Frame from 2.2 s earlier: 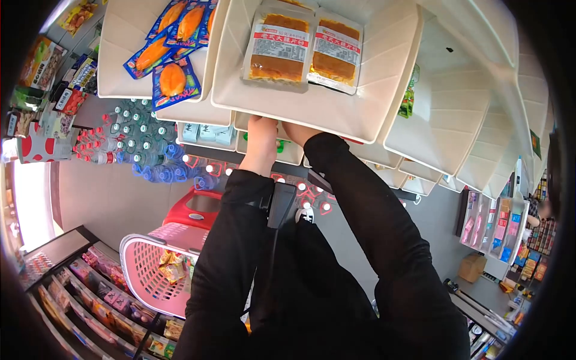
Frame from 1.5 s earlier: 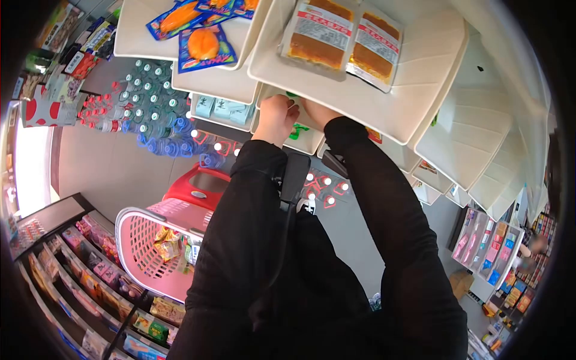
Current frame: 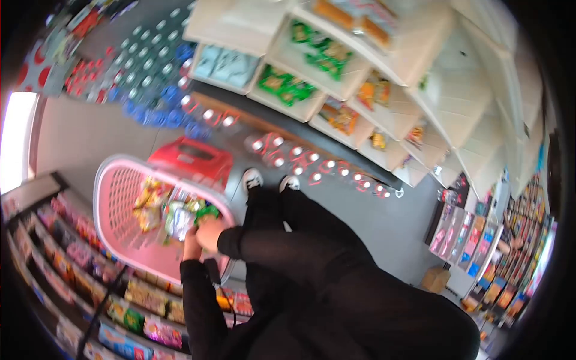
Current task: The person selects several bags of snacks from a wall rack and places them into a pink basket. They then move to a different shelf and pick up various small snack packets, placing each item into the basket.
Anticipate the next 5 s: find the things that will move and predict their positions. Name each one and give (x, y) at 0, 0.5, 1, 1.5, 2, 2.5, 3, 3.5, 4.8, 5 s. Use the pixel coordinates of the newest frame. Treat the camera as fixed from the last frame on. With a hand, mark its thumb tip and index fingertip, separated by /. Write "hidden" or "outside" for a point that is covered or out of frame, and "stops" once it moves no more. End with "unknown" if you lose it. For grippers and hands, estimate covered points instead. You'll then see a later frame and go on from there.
green snack packet: (206, 215) hidden hidden hidden (232, 231) hidden hidden hidden hidden hidden
gold and red snack packet: hidden hidden hidden (372, 151) (189, 241) (176, 208) hidden hidden hidden hidden
red and orange snack packet: hidden hidden hidden hidden (417, 133) (417, 133) (411, 133) (408, 127) (169, 215) (168, 217)
left hand: (204, 231)/(204, 223) (328, 152)/(325, 133) (385, 105)/(385, 95) (364, 161)/(356, 147) (176, 248)/(171, 240) (196, 220)/(188, 208) (422, 161)/(419, 152) (417, 140)/(415, 136) (195, 235)/(193, 226) (181, 221)/(175, 212)
right hand: (206, 237)/(207, 232) (379, 127)/(378, 119) (378, 110)/(377, 104) (383, 168)/(375, 162) (245, 268)/(234, 256) (368, 196)/(366, 187) (420, 136)/(424, 131) (413, 128)/(411, 126) (306, 243)/(301, 239) (364, 224)/(359, 220)

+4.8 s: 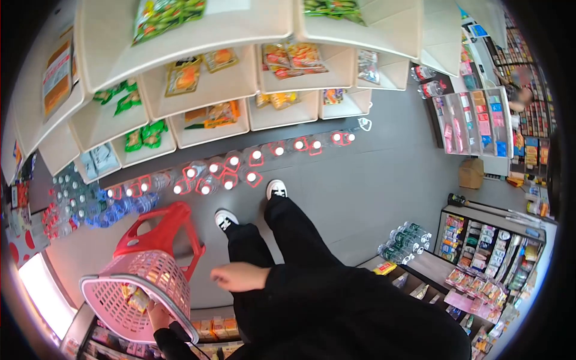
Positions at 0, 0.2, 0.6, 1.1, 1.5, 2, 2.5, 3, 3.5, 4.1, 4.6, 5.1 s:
silver snack packet with brown border: (368, 66) (368, 66) (371, 71) (362, 71) (389, 78) (280, 210) (147, 316) (155, 299) hidden hidden hidden hidden
purple and orange snack packet: (333, 95) (333, 95) (333, 95) (333, 95) (333, 95) (333, 95) (333, 95) (333, 95) (333, 95) (337, 94) (359, 118) (269, 227)
left hand: (159, 304)/(157, 296) (145, 298)/(140, 292) (343, 111)/(340, 102) (365, 65)/(358, 59) (386, 68)/(378, 64) (265, 214)/(261, 204) (143, 325)/(143, 321) (136, 302)/(126, 294) (318, 141)/(316, 134) (328, 100)/(327, 95) (359, 129)/(355, 127) (263, 244)/(264, 241)
right hand: (221, 283)/(217, 279) (279, 228)/(274, 225) (391, 84)/(393, 76) (376, 69)/(378, 70) (411, 84)/(404, 79) (310, 201)/(301, 194) (164, 321)/(157, 310) (195, 284)/(190, 279) (347, 140)/(344, 137) (341, 99)/(342, 97) (366, 126)/(361, 127) (282, 228)/(276, 222)

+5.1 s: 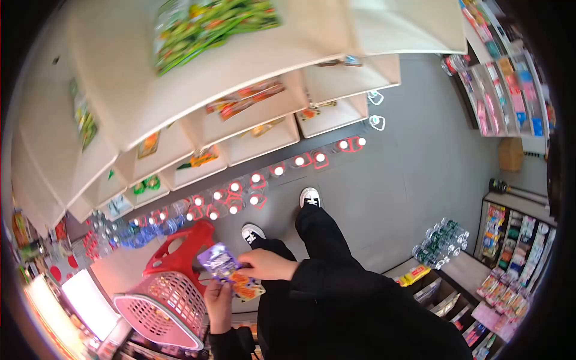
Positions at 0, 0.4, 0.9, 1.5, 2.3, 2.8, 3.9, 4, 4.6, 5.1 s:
purple and orange snack packet: (230, 272) (158, 320) (162, 308) hidden hidden hidden hidden hidden hidden hidden
small yellow snack packet: (266, 127) (266, 127) (266, 127) (262, 126) (265, 157) (182, 306) hidden hidden hidden hidden
white and orange snack pouch: hidden hidden hidden hidden hidden hidden hidden hidden (229, 114) (246, 156)
left hand: (228, 285)/(229, 282) (164, 332)/(163, 326) (164, 314)/(159, 309) (252, 157)/(247, 148) (255, 183)/(255, 180) (178, 327)/(178, 325) (215, 212)/(209, 200) (238, 176)/(233, 163) (236, 134)/(235, 133) (241, 167)/(237, 158)
right hand: (241, 274)/(239, 266) (170, 332)/(158, 315) (189, 294)/(183, 284) (268, 137)/(266, 127) (266, 156)/(268, 156) (188, 304)/(189, 301) (249, 153)/(250, 149) (256, 139)/(257, 133) (235, 102)/(235, 95) (249, 149)/(247, 144)

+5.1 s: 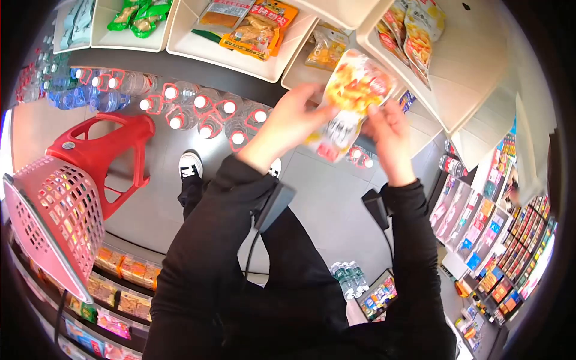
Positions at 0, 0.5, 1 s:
white and orange snack pouch: (349, 104) (61, 244) (44, 232)
left hand: (331, 110)/(323, 92) (69, 275)/(66, 259) (40, 246)/(41, 236)
right hand: (372, 105)/(364, 95) (94, 291)/(97, 279) (46, 290)/(41, 279)

